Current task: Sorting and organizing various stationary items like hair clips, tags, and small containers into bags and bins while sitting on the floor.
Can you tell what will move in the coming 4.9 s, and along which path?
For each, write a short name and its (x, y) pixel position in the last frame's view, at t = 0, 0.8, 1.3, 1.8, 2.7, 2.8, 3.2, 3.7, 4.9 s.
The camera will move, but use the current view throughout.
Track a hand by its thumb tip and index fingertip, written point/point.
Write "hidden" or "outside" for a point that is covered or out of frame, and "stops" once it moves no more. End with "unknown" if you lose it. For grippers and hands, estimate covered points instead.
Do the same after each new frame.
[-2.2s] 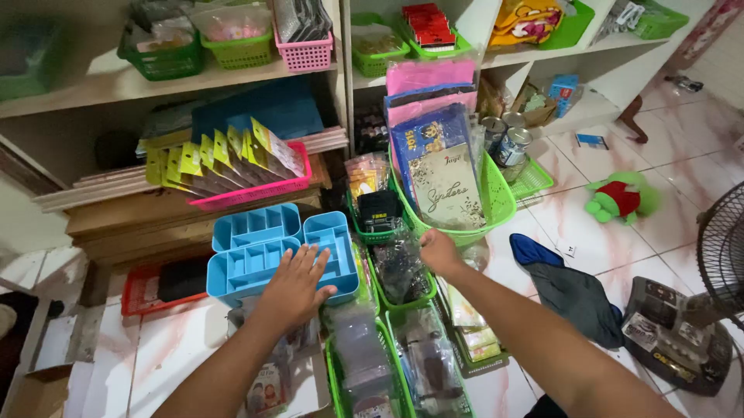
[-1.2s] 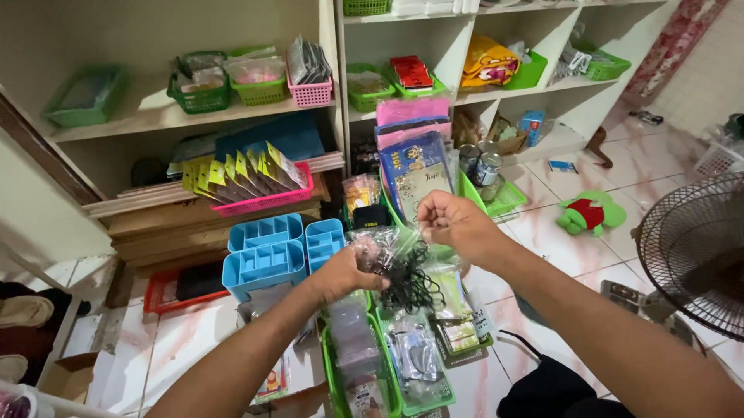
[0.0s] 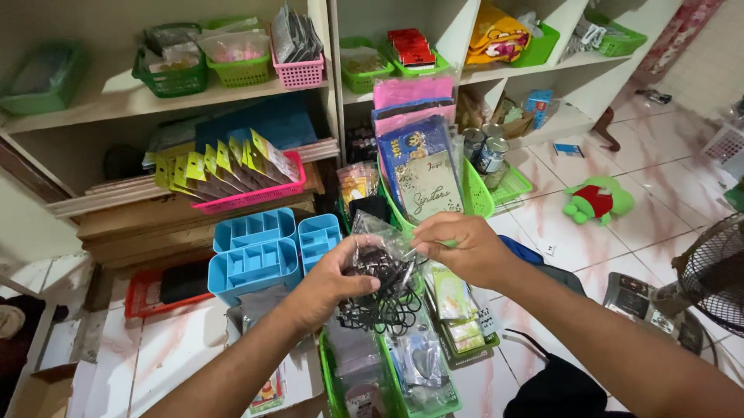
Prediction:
clear plastic bag: (384, 261) (404, 281) (388, 266) (373, 255) (375, 271) (375, 272) (378, 280) (350, 287) (385, 229)
large bunch of black clips: (381, 296) (404, 309) (380, 310) (373, 298) (377, 317) (377, 318) (370, 318) (356, 302) (381, 247)
left hand: (375, 284)/(380, 244) (416, 306)/(418, 253) (373, 309)/(385, 255) (371, 292)/(371, 240) (371, 291)/(383, 271) (371, 289)/(383, 271) (373, 303)/(384, 277) (305, 218)/(364, 252) (378, 222)/(380, 195)
right hand: (420, 252)/(416, 247) (424, 265)/(428, 262) (418, 228)/(422, 225) (401, 249)/(406, 234) (429, 216)/(436, 211) (425, 241)/(419, 232) (433, 276)/(407, 279) (413, 272)/(399, 269) (397, 281)/(361, 232)

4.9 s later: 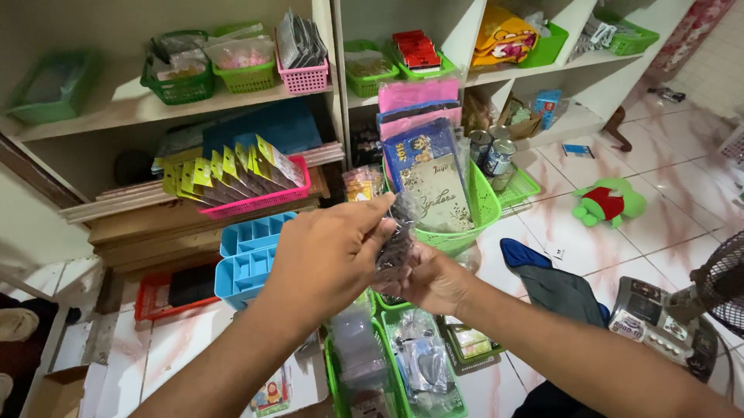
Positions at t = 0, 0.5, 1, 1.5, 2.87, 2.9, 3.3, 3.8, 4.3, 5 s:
clear plastic bag: (398, 232) (410, 223) (398, 209) (396, 190) (428, 325) (427, 325) (431, 323) (431, 328) (427, 316) (410, 317)
large bunch of black clips: (393, 250) (405, 234) (395, 223) (397, 206) (432, 332) (432, 332) (433, 331) (432, 334) (429, 327) (417, 328)
left hand: (391, 226)/(393, 198) (412, 203)/(401, 195) (384, 190)/(381, 189) (394, 195)/(379, 150) (404, 309)/(423, 317) (402, 307)/(423, 318) (429, 328)/(428, 312) (414, 327)/(417, 322) (423, 325)/(418, 315) (402, 302)/(399, 301)
right hand: (409, 284)/(373, 234) (418, 256)/(405, 261) (427, 260)/(378, 223) (436, 240)/(383, 206) (453, 353)/(433, 335) (452, 353)/(432, 335) (446, 347)/(428, 333) (446, 340)/(429, 326) (438, 336)/(422, 322) (442, 314)/(424, 320)

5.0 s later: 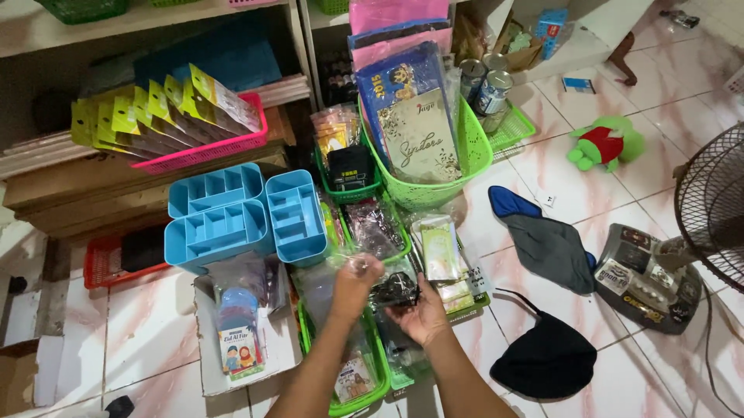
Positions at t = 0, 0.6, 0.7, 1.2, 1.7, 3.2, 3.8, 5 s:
clear plastic bag: (387, 279) (397, 275) (397, 281) (372, 264) (325, 231) (340, 316) (339, 285) (333, 238)
large bunch of black clips: (395, 290) (401, 286) (399, 289) (382, 279) (358, 236) (383, 310) (413, 254) (372, 236)
left hand: (378, 264)/(375, 263) (399, 302)/(384, 257) (400, 307)/(391, 265) (379, 293)/(361, 267) (345, 241)/(349, 228) (344, 388)/(329, 230) (360, 350)/(338, 230) (330, 321)/(298, 201)
right hand: (422, 274)/(403, 280) (422, 276)/(403, 281) (419, 276)/(402, 277) (406, 263)/(386, 279) (373, 247)/(370, 234) (394, 339)/(358, 289) (416, 273)/(383, 238) (394, 255)/(360, 220)

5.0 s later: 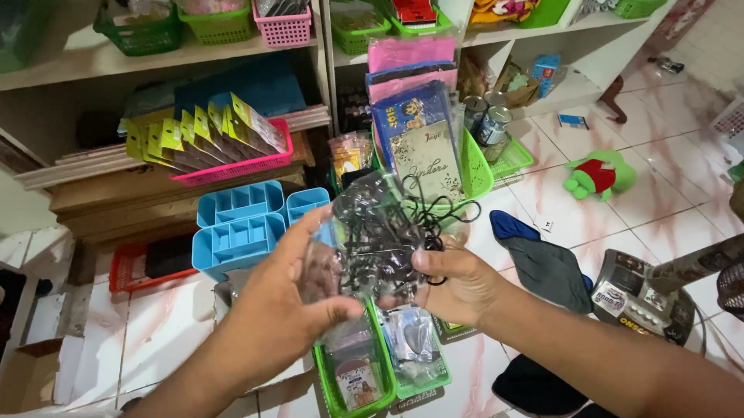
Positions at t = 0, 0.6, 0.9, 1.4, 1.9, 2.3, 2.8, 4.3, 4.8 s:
clear plastic bag: (363, 242) (358, 253) (349, 287) (362, 244) (335, 293) (320, 275) (323, 279) (336, 297) (336, 295)
large bunch of black clips: (395, 242) (403, 239) (386, 269) (385, 242) (407, 293) (388, 310) (386, 323) (391, 330) (391, 330)
left hand: (361, 311)/(334, 209) (338, 320)/(341, 230) (332, 289)/(337, 224) (356, 246)/(362, 195) (327, 309)/(344, 256) (313, 296)/(315, 260) (311, 296)/(307, 279) (327, 294)/(322, 284) (328, 296)/(325, 287)
right hand: (415, 257)/(383, 228) (421, 246)/(387, 238) (402, 248)/(364, 254) (398, 245)/(366, 233) (409, 301)/(401, 289) (382, 323)/(389, 310) (383, 321)/(387, 306) (416, 303)/(402, 280) (416, 307)/(414, 285)

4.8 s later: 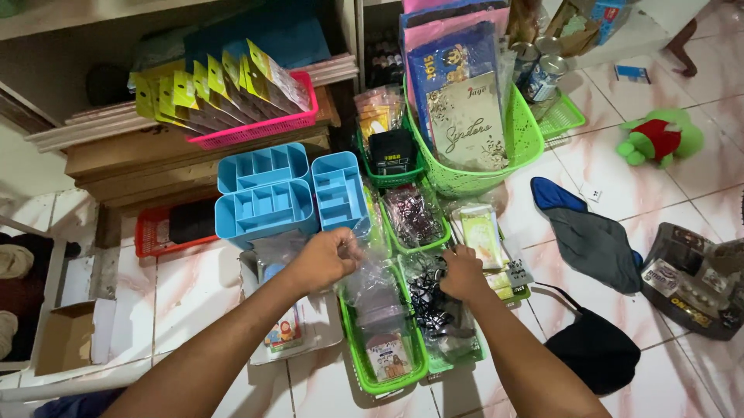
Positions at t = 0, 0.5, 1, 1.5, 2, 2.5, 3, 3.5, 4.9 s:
clear plastic bag: (366, 265) (363, 258) (380, 202) (367, 233) (396, 232) (381, 252) (375, 248) (381, 228) (376, 262)
small bunch of black clips: (451, 250) (461, 234) (440, 167) (400, 183) (414, 211) (396, 237) (383, 243) (377, 231) (379, 227)
left hand: (358, 266)/(354, 257) (352, 259)/(352, 251) (367, 217)/(353, 200) (379, 258)/(373, 195) (384, 259)/(386, 207) (370, 254)/(380, 203) (363, 241)/(369, 192) (358, 220)/(365, 191) (373, 241)/(391, 216)
right hand: (446, 277)/(444, 254) (444, 235)/(448, 226) (425, 189)/(402, 181) (395, 212)/(361, 178) (409, 190)/(375, 174) (392, 212)/(389, 218) (418, 253)/(403, 228) (410, 246)/(392, 158) (391, 255)/(399, 251)

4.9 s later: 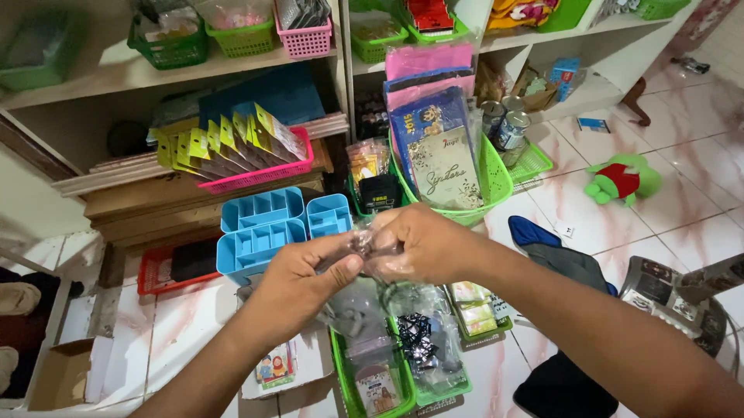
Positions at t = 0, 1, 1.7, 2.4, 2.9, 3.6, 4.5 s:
clear plastic bag: (360, 279) (390, 267) (420, 206) (412, 212) (412, 209) (404, 229) (402, 259)
small bunch of black clips: (363, 250) hidden (376, 237) (377, 232) (378, 226) (373, 249) (373, 274)
left hand: (357, 260)/(373, 241) (372, 246)/(385, 260) (356, 250)/(372, 228) (348, 239)/(351, 222) (338, 231)/(360, 227) (323, 225)/(362, 230) (350, 243)/(385, 253)
right hand: (373, 273)/(381, 270) (391, 300)/(379, 302) (419, 221)/(404, 205) (422, 225)/(420, 206) (437, 211)/(439, 196) (447, 225)/(435, 214) (416, 231)/(416, 232)

